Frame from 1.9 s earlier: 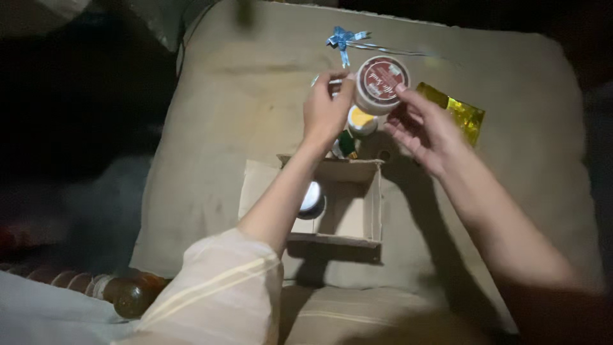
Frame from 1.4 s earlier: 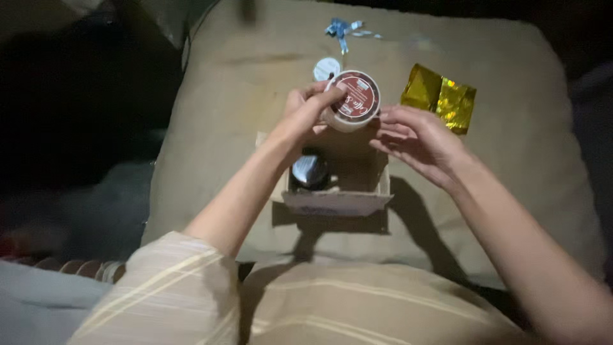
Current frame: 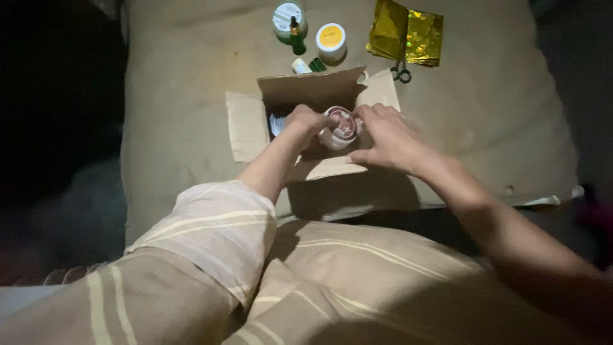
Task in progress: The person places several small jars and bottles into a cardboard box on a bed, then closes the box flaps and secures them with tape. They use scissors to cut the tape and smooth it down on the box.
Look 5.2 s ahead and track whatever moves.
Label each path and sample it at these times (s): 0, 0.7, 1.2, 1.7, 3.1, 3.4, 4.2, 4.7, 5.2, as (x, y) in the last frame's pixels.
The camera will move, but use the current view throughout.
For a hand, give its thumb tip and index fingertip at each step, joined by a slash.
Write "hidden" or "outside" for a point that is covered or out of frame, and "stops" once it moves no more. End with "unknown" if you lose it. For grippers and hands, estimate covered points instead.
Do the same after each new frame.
jar with dark red lid: (339, 127) (329, 136) (328, 123) (333, 131) (322, 166) stops
green jar with white label: (288, 21) (288, 21) (288, 21) (288, 21) (269, 32) (269, 29) (248, 21) outside (305, 70)
green dropper bottle: (297, 37) (297, 37) (297, 37) (297, 37) (262, 55) (255, 57) (280, 23) (270, 40) (258, 62)
open cardboard box: (314, 125) (305, 125) (307, 125) (311, 127) (298, 195) stops
left hand: (335, 123)/(320, 128) (320, 138)/(299, 123) (320, 130)/(313, 130) (321, 124)/(330, 119) (254, 45)/(260, 50) (259, 36)/(263, 53) (239, 24)/(251, 40) outside/(263, 20) (295, 85)/(290, 99)
right hand: (351, 161)/(357, 115) (346, 161)/(351, 121) (347, 164)/(355, 122) (347, 153)/(350, 118) (270, 65)/(267, 45) (265, 65)/(268, 53) (293, 29)/(295, 26) outside/(307, 0) (358, 65)/(350, 65)

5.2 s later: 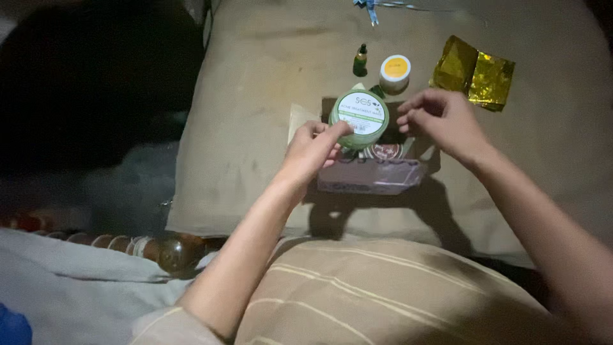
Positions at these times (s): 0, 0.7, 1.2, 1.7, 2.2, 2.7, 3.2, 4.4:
green jar with white label: (360, 118) (370, 171) (355, 185) (344, 173) (341, 175) (362, 185) stops
white jar with yellow label: (395, 73) (395, 73) (395, 73) (395, 73) (395, 73) (395, 73) (366, 94) (399, 71)
open cardboard box: (369, 153) (354, 181) (324, 185) stops
left hand: (347, 130)/(338, 138) (359, 167)/(349, 170) (347, 178)/(349, 181) (344, 173)/(347, 177) (335, 167)/(341, 171) (342, 135)/(342, 123) (312, 127)/(309, 112) (301, 117)/(276, 97)
right hand: (415, 114)/(406, 112) (392, 214)/(390, 199) (368, 230)/(363, 204) (355, 220)/(347, 199) (352, 200)/(346, 187) (406, 115)/(400, 107) (372, 108)/(387, 79) (403, 70)/(420, 71)

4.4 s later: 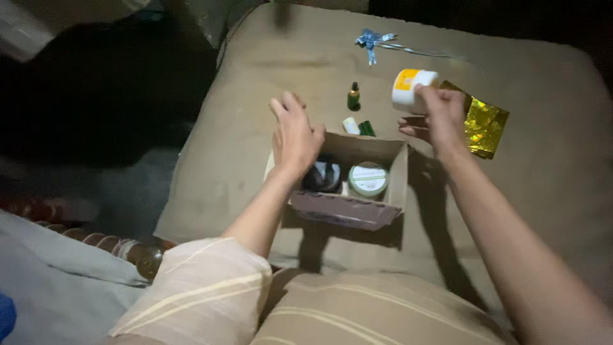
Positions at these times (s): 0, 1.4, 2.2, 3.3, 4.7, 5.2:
white jar with yellow label: (415, 90) (369, 230) (359, 220) (359, 223) (356, 212) (356, 212)
green dropper bottle: (366, 128) (366, 128) (366, 128) (366, 128) (367, 142) (366, 145)
left hand: (319, 124)/(297, 103) (352, 230)/(337, 209) (348, 206)/(341, 199) (348, 217)/(349, 214) (356, 136)/(348, 131) (352, 137)/(348, 132)
right hand: (420, 89)/(434, 93) (368, 226)/(391, 194) (360, 219)/(382, 210) (370, 222)/(379, 215) (381, 170)/(375, 161) (383, 178)/(374, 169)

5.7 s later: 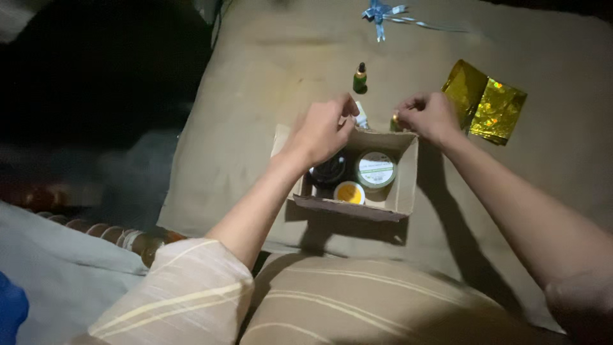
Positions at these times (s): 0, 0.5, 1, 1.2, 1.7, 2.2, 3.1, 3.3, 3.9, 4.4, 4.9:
green dropper bottle: (397, 122) (390, 135) (368, 145) (347, 161) (343, 170) (357, 173) hidden hidden hidden hidden (314, 196)
open cardboard box: (352, 174) (352, 174) (352, 174) (352, 174) (388, 170) (377, 177) (372, 177) (372, 176) (367, 174) (362, 184) (362, 184)
left hand: (353, 118)/(352, 110) (390, 149)/(393, 117) (375, 157)/(365, 142) (355, 163)/(347, 146) (345, 175)/(334, 154) (358, 173)/(349, 155) (325, 177)/(325, 173) (323, 181)/(324, 174) (321, 179)/(324, 169) (341, 132)/(322, 124) (323, 104)/(312, 92)
right hand: (398, 114)/(400, 114) (403, 127)/(405, 123) (444, 135)/(434, 132) (439, 165)/(421, 159) (423, 202)/(414, 196) (406, 224)/(436, 186) (400, 221)/(423, 198) (400, 218)/(418, 191) (392, 197)/(407, 170) (381, 116)/(391, 99) (342, 100)/(357, 74)

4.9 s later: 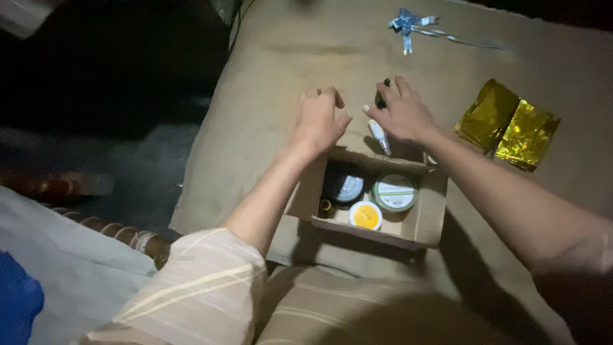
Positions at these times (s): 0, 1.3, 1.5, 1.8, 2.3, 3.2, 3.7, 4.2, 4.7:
green dropper bottle: (382, 95) (376, 186) (349, 216) (350, 236) (353, 232) (353, 235) hidden hidden hidden
open cardboard box: (374, 199) (374, 199) (374, 199) (391, 210) (385, 212) (388, 216) (372, 224) (360, 234) (351, 234)
left hand: (349, 116)/(338, 103) (386, 175)/(367, 147) (357, 193)/(348, 179) (353, 217)/(354, 202) (345, 223)/(354, 212) (309, 231)/(326, 222) (311, 232)/(324, 214) (333, 170)/(342, 164) (336, 174)/(341, 163)
right hand: (367, 111)/(383, 82) (442, 195)/(429, 180) (423, 230)/(410, 215) (412, 245)/(400, 234) (405, 260)/(393, 243) (400, 269)/(392, 243) (392, 225)/(385, 206) (426, 136)/(419, 134) (389, 157)/(389, 153)

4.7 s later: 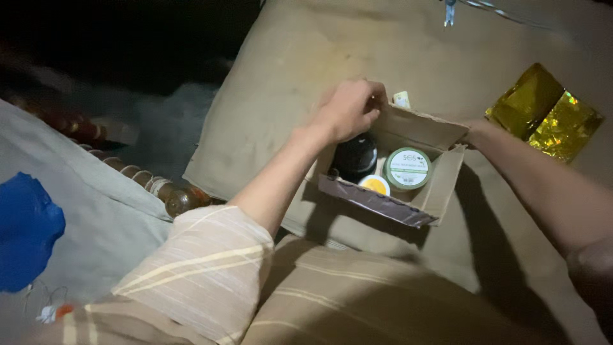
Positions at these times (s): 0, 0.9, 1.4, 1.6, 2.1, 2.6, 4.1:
small white dropper bottle: (401, 101) (443, 101) (481, 131) (436, 175) (418, 191) (399, 164) (400, 193)
open cardboard box: (388, 166) (391, 160) (390, 164) (378, 174) (378, 174) (378, 174) (370, 162)
left hand: (375, 111)/(380, 102) (375, 120)/(381, 111) (386, 128)/(390, 103) (398, 146)/(401, 110) (409, 167)/(412, 140) (399, 162)/(392, 150) (394, 189)/(383, 166)
right hand: (422, 117)/(422, 115) (465, 105)/(466, 97) (493, 110)/(496, 96) (466, 134)/(461, 126) (460, 145)/(460, 134) (459, 167)/(449, 156) (424, 188)/(422, 176)

